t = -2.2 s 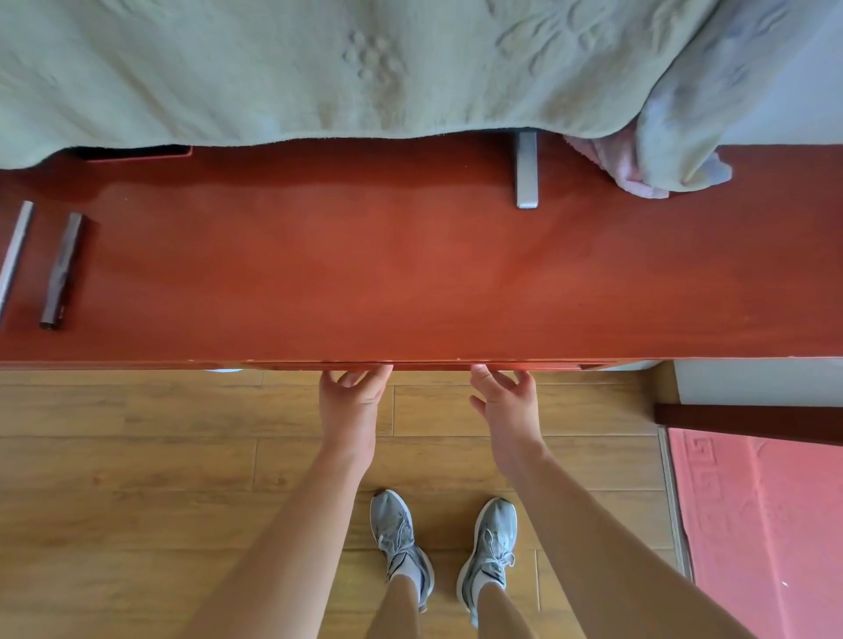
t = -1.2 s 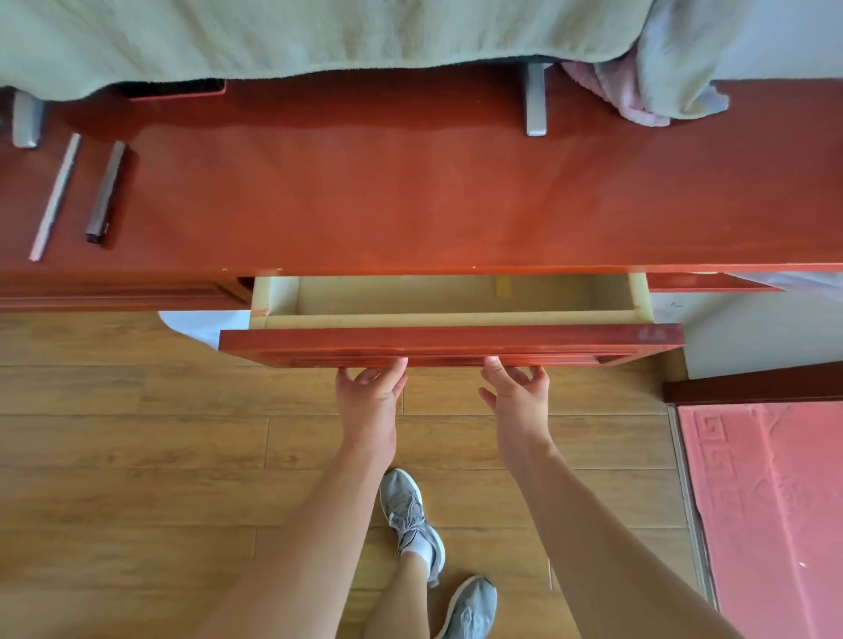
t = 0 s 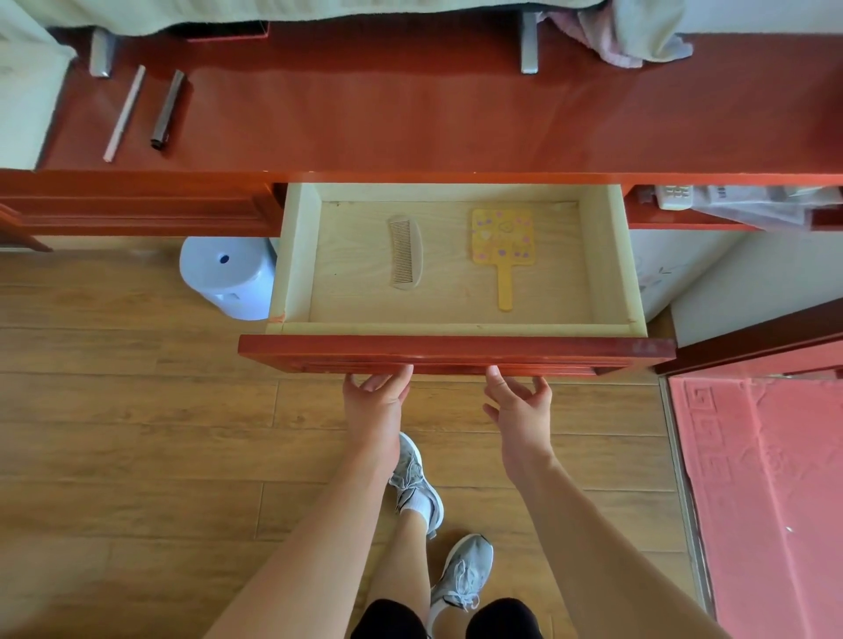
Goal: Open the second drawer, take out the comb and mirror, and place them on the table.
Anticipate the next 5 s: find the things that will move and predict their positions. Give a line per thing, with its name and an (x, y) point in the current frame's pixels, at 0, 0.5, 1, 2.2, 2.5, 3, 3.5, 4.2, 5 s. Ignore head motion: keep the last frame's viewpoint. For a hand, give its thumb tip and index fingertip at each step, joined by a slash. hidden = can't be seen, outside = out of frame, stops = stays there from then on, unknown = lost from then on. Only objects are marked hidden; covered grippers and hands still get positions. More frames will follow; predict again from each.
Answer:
cream comb: (406, 252) (406, 252) (406, 252) (406, 252) (406, 252) (417, 256) (414, 262) (418, 260) (390, 202)
yellow hand mirror: (503, 244) (503, 244) (503, 244) (503, 244) (503, 244) (494, 245) (487, 250) (489, 231) (483, 203)
left hand: (412, 368)/(358, 366) (409, 393)/(376, 376) (419, 370)/(391, 309) (429, 254)/(409, 243) (421, 262)/(407, 247) (417, 271)/(410, 236) (414, 276)/(401, 246) (412, 268)/(395, 238) (392, 216)/(370, 180)
right hand: (489, 368)/(532, 370) (501, 399)/(534, 375) (515, 376)/(550, 317) (487, 256)/(504, 245) (491, 266)/(504, 256) (510, 289)/(499, 265) (501, 277)/(511, 275) (504, 268)/(512, 273) (516, 261)/(519, 259)

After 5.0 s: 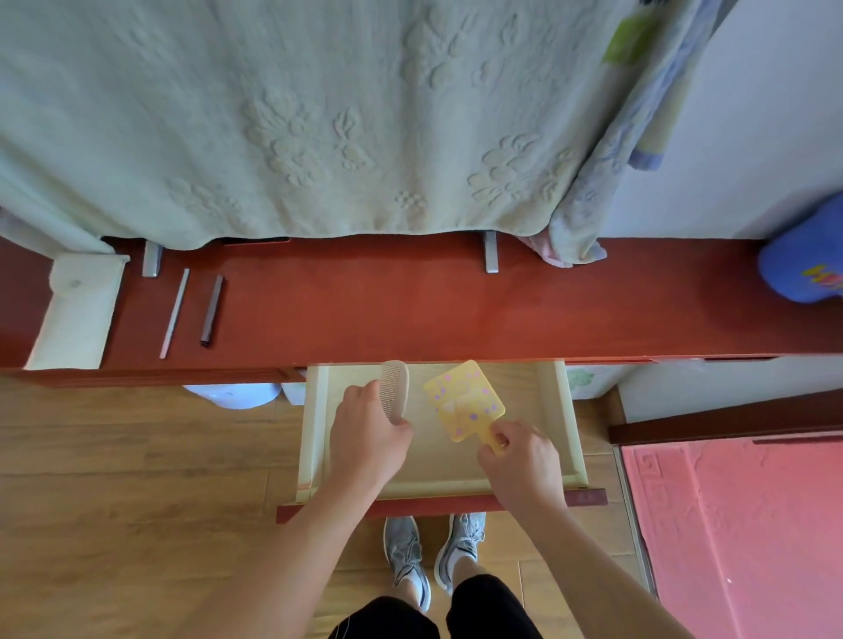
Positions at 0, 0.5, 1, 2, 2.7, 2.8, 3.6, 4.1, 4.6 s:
cream comb: (394, 391) (388, 348) (398, 305) (402, 293) stops
yellow hand mirror: (465, 402) (465, 341) (455, 291) (457, 280) stops
left hand: (399, 415)/(379, 380) (394, 370)/(375, 340) (409, 314)/(388, 295) (417, 305)/(394, 290) (418, 302)/(391, 288) (414, 301)/(383, 281) (418, 418)/(378, 352) (423, 494)/(402, 452) (403, 517)/(398, 495)
right hand: (491, 448)/(493, 446) (485, 385)/(488, 385) (470, 319)/(474, 317) (456, 308)/(466, 316) (453, 308)/(466, 313) (451, 308)/(467, 306) (452, 399)/(480, 359) (476, 486)/(492, 454) (488, 513)/(492, 490)

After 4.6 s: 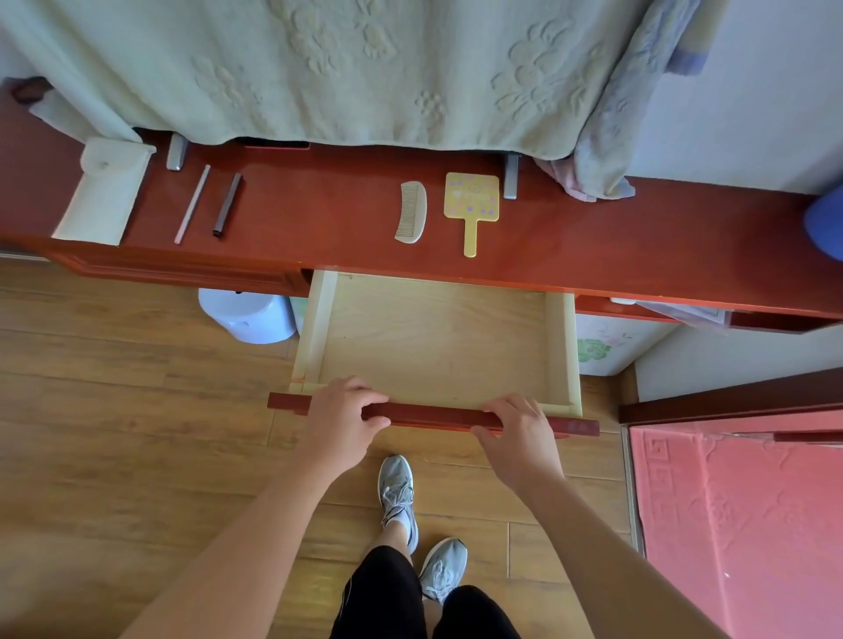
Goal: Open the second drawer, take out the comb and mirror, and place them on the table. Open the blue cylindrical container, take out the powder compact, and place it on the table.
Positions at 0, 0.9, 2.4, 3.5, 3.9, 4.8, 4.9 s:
red-fronted wooden drawer: (435, 393) (440, 323) (434, 292) (464, 303) stops
left hand: (389, 419)/(387, 399) (400, 326)/(378, 250) (383, 280)/(379, 260) (410, 252)/(380, 201) (444, 260)/(404, 213) (679, 194)/(634, 162) (690, 174)/(647, 165)
right hand: (474, 426)/(481, 407) (478, 326)/(513, 264) (483, 289)/(509, 272) (507, 272)/(533, 231) (574, 261)/(604, 209) outside outside

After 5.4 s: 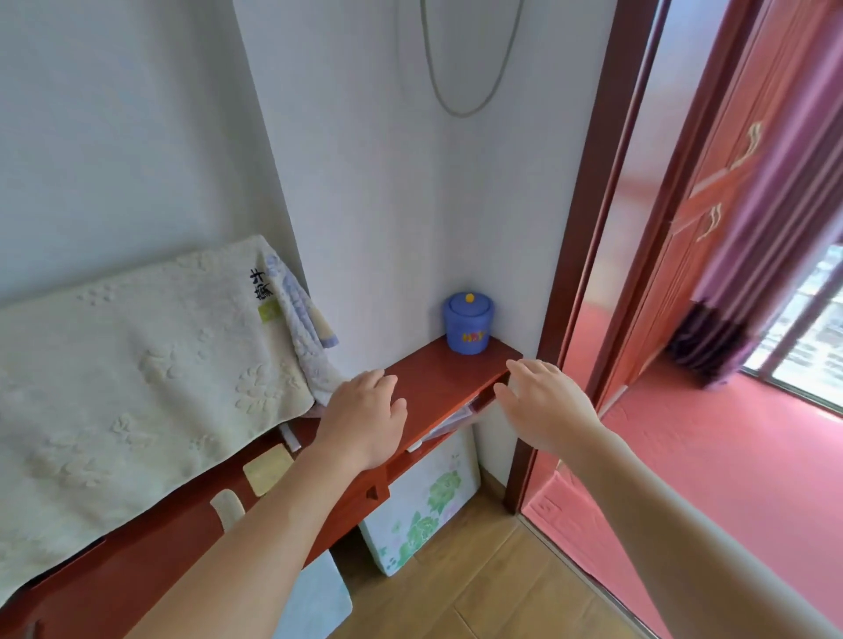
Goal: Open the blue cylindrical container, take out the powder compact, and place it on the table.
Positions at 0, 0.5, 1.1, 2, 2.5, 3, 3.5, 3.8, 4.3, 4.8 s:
blue lid with yellow knob: (469, 304) (469, 304) (469, 304) (469, 304) (471, 303) (468, 297) (446, 303) (439, 321) (439, 346) (441, 352)
left hand: (399, 392)/(393, 371) (451, 335)/(442, 322) (455, 294)/(452, 290) (472, 295)/(470, 288) (469, 296)/(468, 300) (465, 289)/(466, 292) (443, 298)/(444, 297) (435, 315)/(437, 316) (434, 342)/(436, 345) (436, 351)/(437, 353)
right hand: (501, 381)/(512, 378) (538, 331)/(542, 332) (510, 298)/(515, 295) (475, 311)/(485, 296) stops

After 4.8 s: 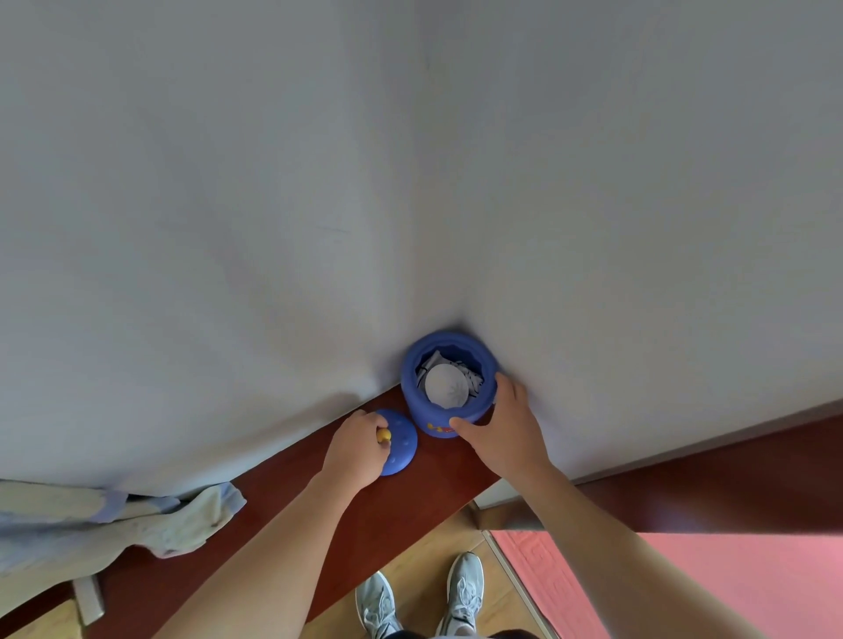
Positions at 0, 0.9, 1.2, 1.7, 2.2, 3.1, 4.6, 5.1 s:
round white powder compact: (447, 386) (447, 386) (447, 386) (447, 386) (460, 387) (469, 381) (382, 431) (341, 471)
left hand: (379, 436)/(381, 439) (395, 421)/(390, 401) (440, 378)/(439, 345) (461, 371)/(457, 354) (457, 373)/(452, 372) (450, 384)/(452, 391) (359, 413)/(367, 394) (321, 452)/(330, 435)

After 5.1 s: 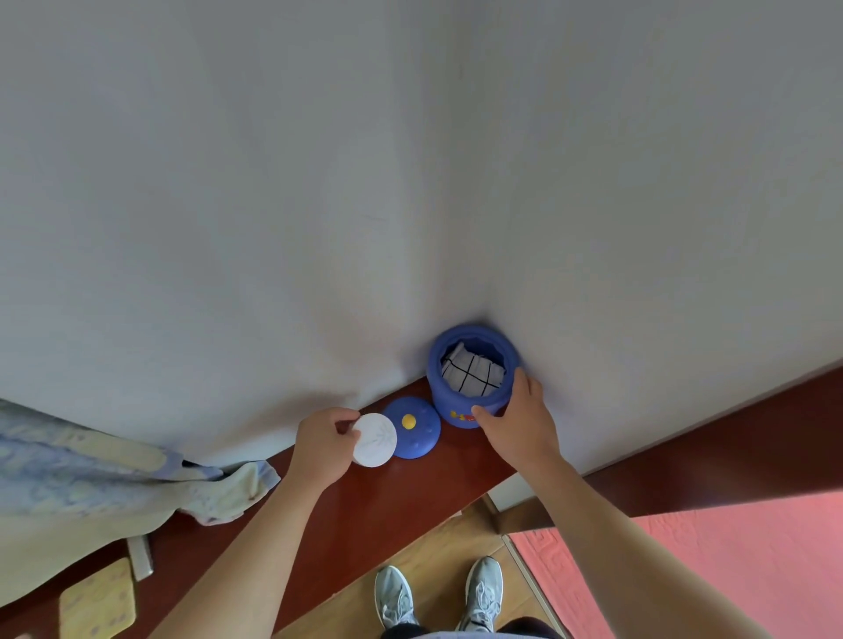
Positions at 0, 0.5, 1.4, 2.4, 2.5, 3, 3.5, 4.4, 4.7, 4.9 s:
blue lid with yellow knob: (410, 427) (410, 427) (410, 427) (410, 427) (410, 427) (415, 426) (413, 418) (401, 406) (410, 395) (429, 378)
round white powder compact: (371, 440) (361, 457) (358, 459) (379, 456) stops
left hand: (350, 433)/(358, 419) (344, 451)/(352, 434) (340, 459)/(346, 446) (394, 429)/(390, 408) (405, 421)/(401, 401) (406, 419)/(407, 419) (398, 419)/(400, 423) (392, 407)/(400, 401) (403, 394)/(406, 393) (424, 376)/(428, 373)

